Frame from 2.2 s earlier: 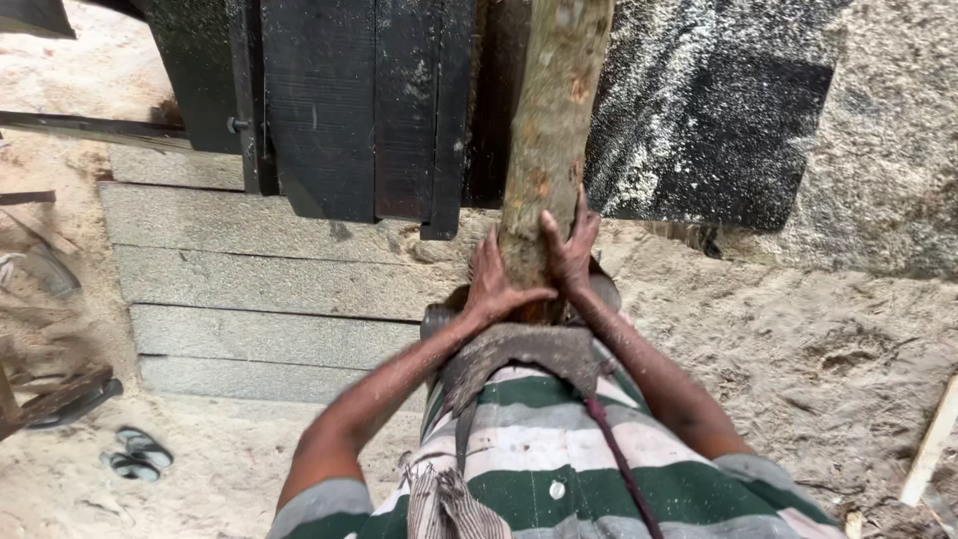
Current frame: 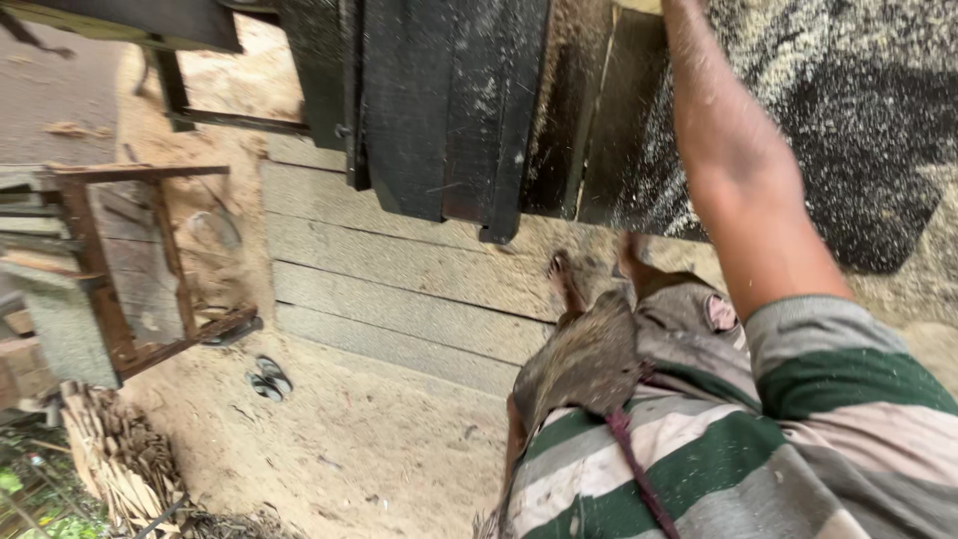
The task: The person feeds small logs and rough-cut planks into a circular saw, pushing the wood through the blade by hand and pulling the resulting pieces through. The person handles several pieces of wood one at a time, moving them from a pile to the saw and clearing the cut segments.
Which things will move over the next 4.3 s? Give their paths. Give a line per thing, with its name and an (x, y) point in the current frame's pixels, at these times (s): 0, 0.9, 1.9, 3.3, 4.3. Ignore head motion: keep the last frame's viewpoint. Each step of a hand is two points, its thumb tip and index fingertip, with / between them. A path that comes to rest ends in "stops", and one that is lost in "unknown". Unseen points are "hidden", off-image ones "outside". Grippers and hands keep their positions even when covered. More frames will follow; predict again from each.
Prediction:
slender bark-covered log with a sawn side: (638, 6) outside (672, 164) (630, 128) (539, 66)
left hand: (533, 365)/(540, 383) (484, 360)/(483, 362) (628, 314)/(606, 286) (604, 317)/(565, 265) (501, 80)/(493, 49)
right hand: outside (693, 200)/(724, 180) (665, 224)/(725, 192) (581, 238)/(652, 200) (714, 244)/(745, 215)

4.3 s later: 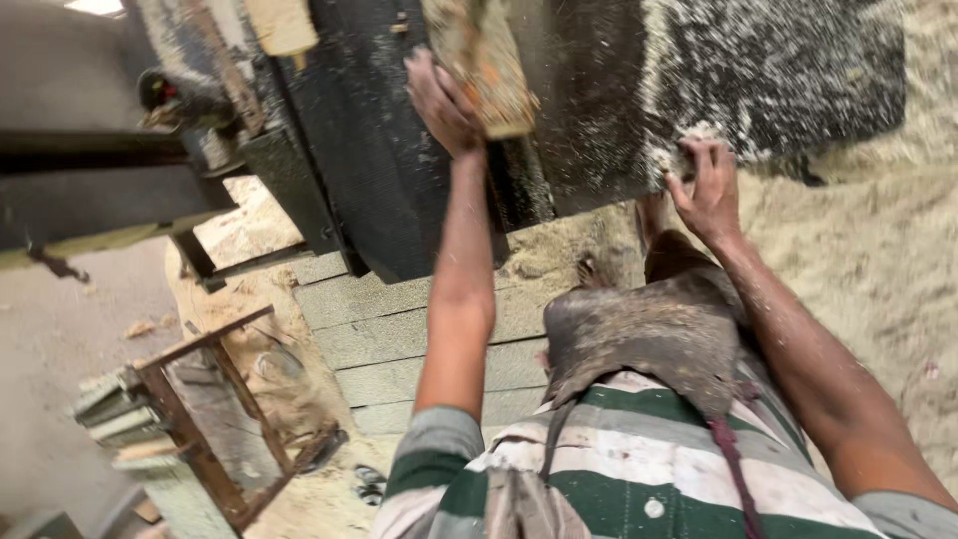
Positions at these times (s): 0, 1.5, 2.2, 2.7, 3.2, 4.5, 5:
left hand: (438, 75)/(425, 50) (568, 325)/(573, 330) (517, 296)/(515, 300) (532, 259)/(530, 249) (569, 227)/(557, 213) (770, 108)/(745, 98) (747, 55)/(761, 72)
right hand: (670, 177)/(690, 143) (853, 79)/(945, 48) outside outside outside (737, 80)/outside outside

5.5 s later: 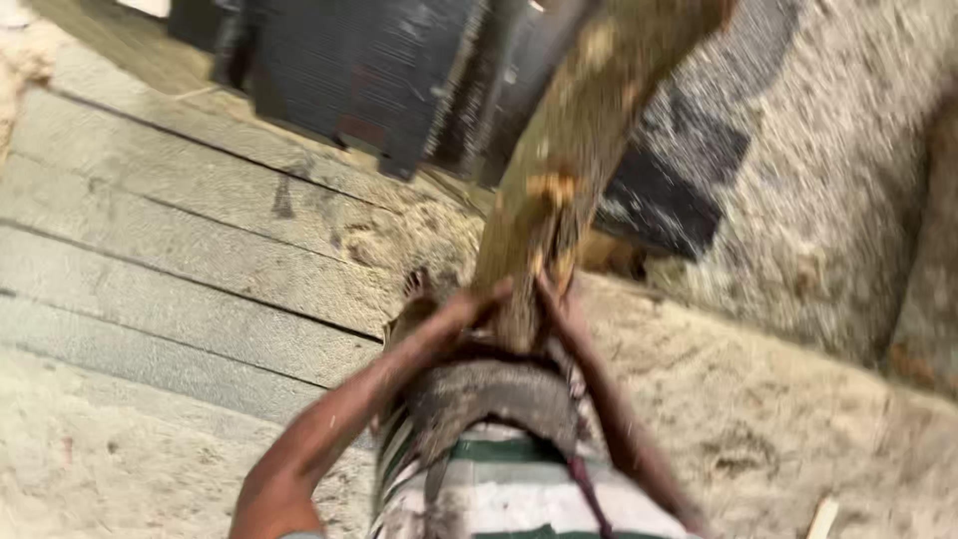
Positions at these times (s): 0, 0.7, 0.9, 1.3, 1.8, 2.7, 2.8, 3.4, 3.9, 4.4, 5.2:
thick curved log with orange bark scars: (569, 157) (552, 215) (560, 222) (572, 254) (589, 194) (575, 84) (577, 91) (579, 91) (586, 49) (604, 24) (691, 23)
left hand: (509, 283)/(503, 289) (506, 361)/(502, 341) (508, 364)/(506, 337) (517, 368)/(517, 344) (534, 305)/(530, 297) (544, 191)/(538, 203) (556, 187)/(564, 203) (585, 177)/(598, 189) (614, 101)/(631, 112) (578, 169)/(543, 156) (471, 352)/(459, 344)
right hand: (543, 275)/(569, 259) (537, 334)/(555, 313) (543, 335)/(559, 316) (556, 337)/(573, 308) (573, 276)/(583, 255) (588, 156)/(611, 161) (591, 159)/(610, 170) (606, 169)/(624, 166) (627, 95)/(631, 110) (656, 9)/(650, 45) (775, 260)/(822, 270)

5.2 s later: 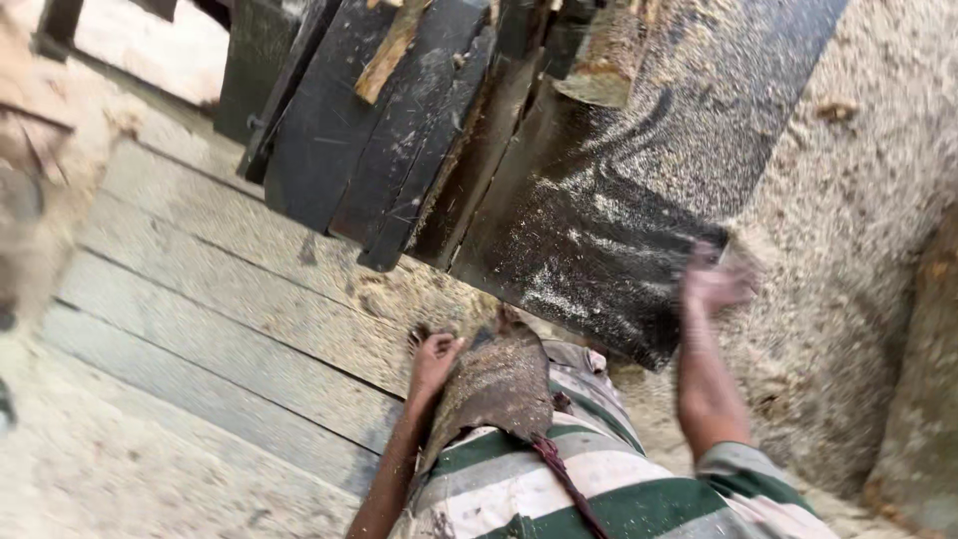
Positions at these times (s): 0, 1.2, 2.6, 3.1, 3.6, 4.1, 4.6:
thick curved log with orange bark scars: (611, 52) (518, 332) (490, 247) (482, 211) (455, 219) (463, 174) (521, 179)
left hand: (458, 340)/(449, 337) (446, 419)/(465, 427) (476, 385)/(439, 318) (503, 272)/(462, 226) (474, 295)/(447, 237) (484, 242)/(470, 194) (473, 302)/(464, 271)
right hand: (716, 234)/(765, 243) (512, 392)/(546, 379) (519, 301)/(550, 288) (540, 209)/(557, 195) (521, 261)/(541, 237) (547, 218)/(567, 203) (599, 135)/(617, 132)

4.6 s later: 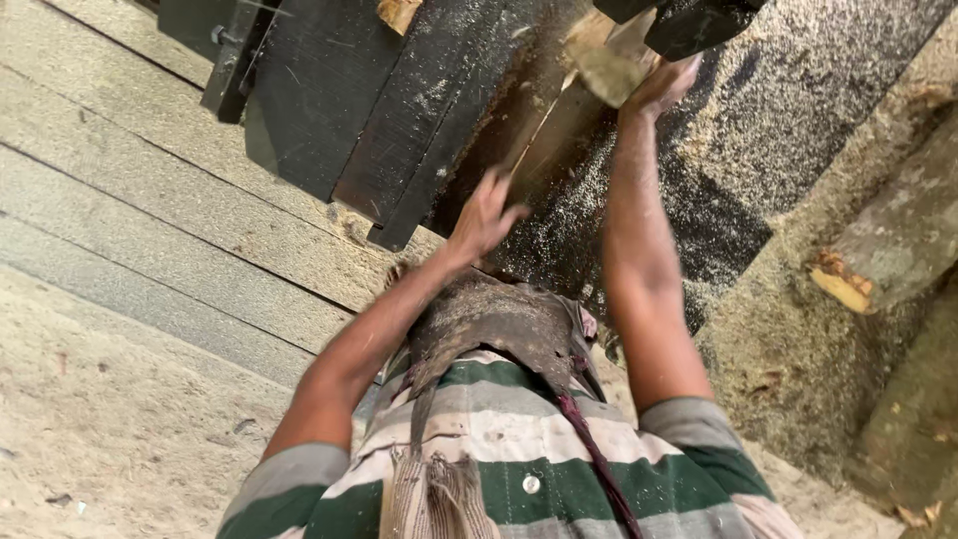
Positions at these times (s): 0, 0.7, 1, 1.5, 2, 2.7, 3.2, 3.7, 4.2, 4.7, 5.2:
thick curved log with orange bark scars: (614, 54) (782, 257) (782, 257) (535, 393) (478, 391) (435, 377) (468, 363) (517, 342) (514, 355) (477, 353) (484, 223)
left hand: (525, 208)/(514, 172) (422, 345)/(417, 334) (408, 362)/(401, 342) (443, 387)/(441, 360) (498, 314)/(507, 323) (412, 362)/(444, 355) (415, 347)/(403, 343) (499, 320)/(470, 242) (480, 253)/(460, 203) (459, 224)/(456, 203) (464, 74)/(472, 78)
right hand: (692, 8)/(710, 7) (581, 245)/(617, 223) (638, 218)/(637, 217) (567, 273)/(656, 252) (588, 330)/(619, 306) (493, 321)/(540, 297) (497, 303)/(545, 277) (497, 250)/(538, 250) (519, 239)/(527, 222) (522, 255)/(535, 231) (542, 303)/(542, 285)

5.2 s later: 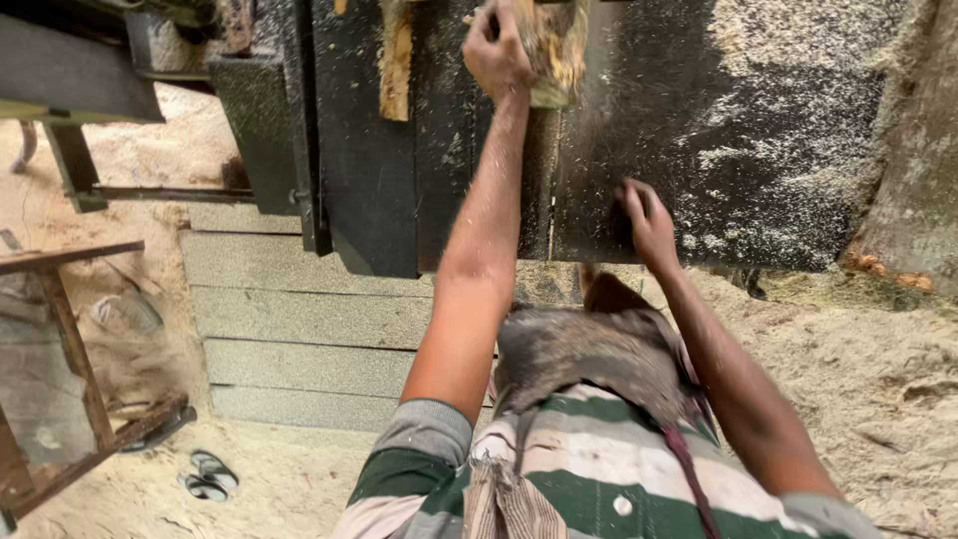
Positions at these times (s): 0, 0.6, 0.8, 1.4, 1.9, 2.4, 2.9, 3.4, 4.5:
thick curved log with orange bark scars: (551, 48) hidden hidden hidden hidden (780, 95) (647, 205) (632, 214) (618, 96)
left hand: (498, 8)/(506, 15) (441, 208)/(423, 192) (473, 278)/(466, 289) (511, 340)/(510, 344) (514, 365)/(509, 376) (524, 324)/(510, 322) (601, 341)/(585, 326) (606, 358)/(585, 328) (617, 141)/(579, 101)
right hand: (633, 195)/(629, 184) (644, 264)/(646, 249) (602, 245)/(601, 227) (536, 169)/(572, 143) (609, 277)/(600, 264) (719, 154)/(810, 106) (614, 347)/(655, 299) (613, 326)/(643, 284) (609, 108)/(638, 65)

